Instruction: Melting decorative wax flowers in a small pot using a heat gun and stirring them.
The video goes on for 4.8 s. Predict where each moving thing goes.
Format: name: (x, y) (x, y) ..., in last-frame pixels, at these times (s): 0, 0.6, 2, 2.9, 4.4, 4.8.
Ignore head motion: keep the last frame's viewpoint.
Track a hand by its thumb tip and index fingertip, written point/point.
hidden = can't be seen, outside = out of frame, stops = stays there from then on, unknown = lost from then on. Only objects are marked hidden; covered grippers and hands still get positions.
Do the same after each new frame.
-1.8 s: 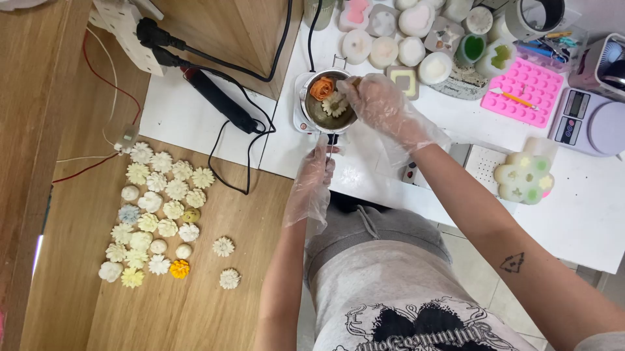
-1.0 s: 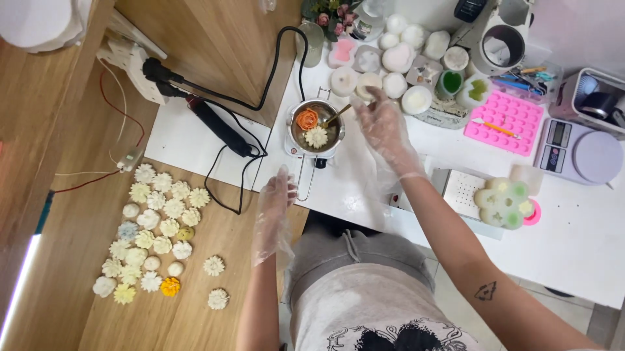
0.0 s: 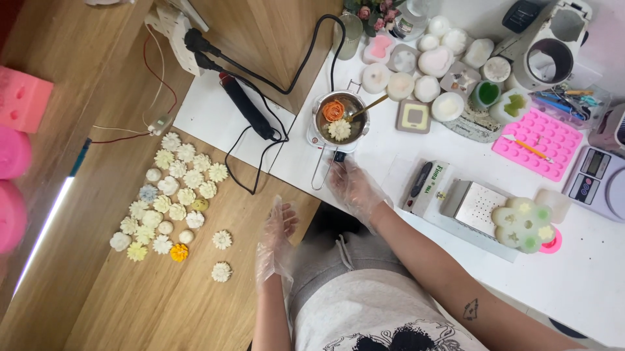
black heat gun with red nozzle: (247, 106) (251, 95) (300, 207) (563, 75) (425, 130) (421, 118)
left hand: (277, 200)/(290, 207) (275, 104)/(256, 115) (253, 241)/(212, 228) (227, 129)/(233, 123) (393, 176)/(353, 156) (385, 119)/(349, 126)
right hand: (348, 157)/(336, 162) (361, 182)/(353, 189) (299, 211)/(273, 206) (605, 46)/outside (489, 118)/(475, 112) (498, 112)/(476, 107)

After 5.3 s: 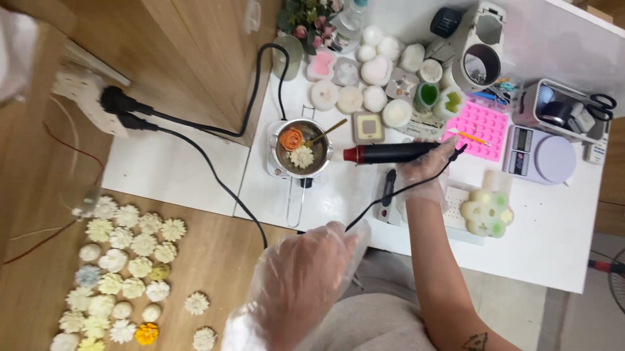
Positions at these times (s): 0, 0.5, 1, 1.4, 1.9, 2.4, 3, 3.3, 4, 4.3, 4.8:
black heat gun with red nozzle: (395, 153) (385, 159) (390, 168) (387, 168) (386, 167) (387, 164) (377, 173) (371, 177) (373, 172) stops
left hand: (355, 241)/(337, 253) (316, 252)/(311, 245) (314, 266)/(318, 252) (317, 285)/(338, 257) (322, 265)/(338, 258) (311, 245)/(311, 268) (307, 243)/(261, 220) (301, 237)/(257, 217) (293, 226)/(260, 208) stops
right hand: (460, 137)/(436, 137) (441, 153)/(418, 144) (451, 164)/(427, 163) (447, 164)/(426, 160) (444, 158)/(420, 156) (445, 157)/(426, 157) (436, 171)/(415, 170) (432, 174)/(410, 173) (435, 169)/(410, 169) stops

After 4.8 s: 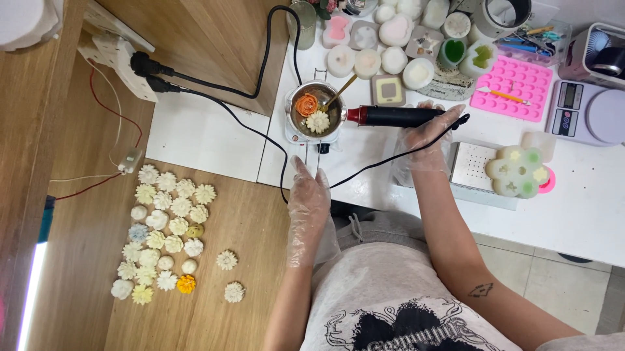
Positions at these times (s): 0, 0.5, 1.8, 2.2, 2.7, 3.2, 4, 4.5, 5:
black heat gun with red nozzle: (400, 117) (402, 118) (400, 115) (402, 108) (401, 102) (404, 97) (400, 85) (399, 81) (398, 80)
right hand: (466, 106)/(439, 111) (465, 104)/(440, 111) (463, 94)/(441, 99) (466, 91)/(444, 96) (467, 83)/(444, 88) (471, 76)/(448, 81) (464, 55)/(440, 63) (460, 45)/(438, 55) (455, 44)/(437, 49)

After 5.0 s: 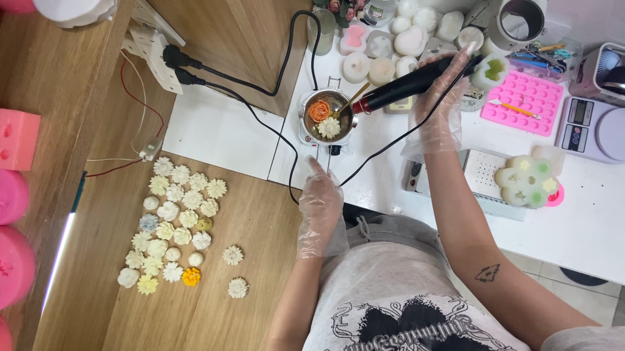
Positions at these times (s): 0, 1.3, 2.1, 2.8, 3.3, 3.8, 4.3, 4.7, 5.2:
black heat gun with red nozzle: (410, 85) (409, 111) (407, 142) (405, 145) (422, 130) (402, 146) (397, 153) (381, 162) (364, 175)
small steel pot with wire handle: (327, 116) (323, 118) (331, 113) (336, 109) (336, 108) (337, 108) (336, 108) (339, 107) (341, 110)
left hand: (332, 177)/(308, 158) (338, 174)/(318, 173) (349, 170)/(334, 175) (351, 165)/(333, 175) (356, 170)/(339, 180) (352, 165)/(339, 185) (349, 162)/(336, 180) (351, 164)/(341, 182) (349, 186)/(347, 185)
right hand: (468, 51)/(449, 56) (475, 96)/(454, 96) (474, 136)/(442, 134) (455, 139)/(433, 138) (442, 132)/(446, 125) (407, 152)/(417, 144) (389, 163)/(399, 154) (377, 179)/(383, 168) (362, 207)/(361, 194)

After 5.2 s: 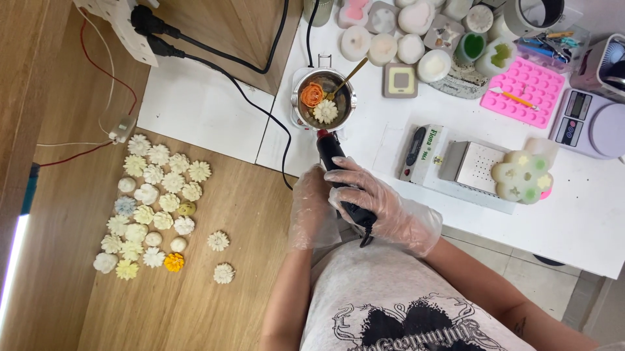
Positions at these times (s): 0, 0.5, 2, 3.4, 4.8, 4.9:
black heat gun with red nozzle: (343, 175) (342, 175) (317, 158) (390, 38) (338, 128) (337, 126)
left hand: (329, 181)/(327, 180) (337, 189)/(330, 180) (322, 185)/(324, 170) (335, 158)/(322, 178) (329, 174)/(325, 173) (324, 173)/(323, 171)
right hand: (339, 209)/(338, 197) (336, 209)/(332, 200) (312, 191)/(304, 179) (398, 19)/(406, 14) (340, 168)/(323, 164) (339, 168)/(321, 164)

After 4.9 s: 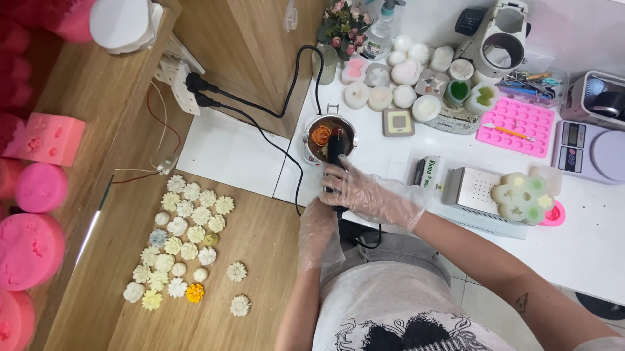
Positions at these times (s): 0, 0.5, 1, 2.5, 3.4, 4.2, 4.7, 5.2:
left hand: (330, 209)/(329, 208) (331, 208)/(333, 202) (330, 205)/(325, 211) (319, 209)/(322, 191) (316, 209)/(320, 191) (313, 212)/(319, 192) (320, 206)/(319, 194) (316, 206)/(317, 191)
right hand: (340, 202)/(324, 198) (339, 204)/(324, 201) (345, 203)/(330, 200) (356, 190)/(341, 198) stops

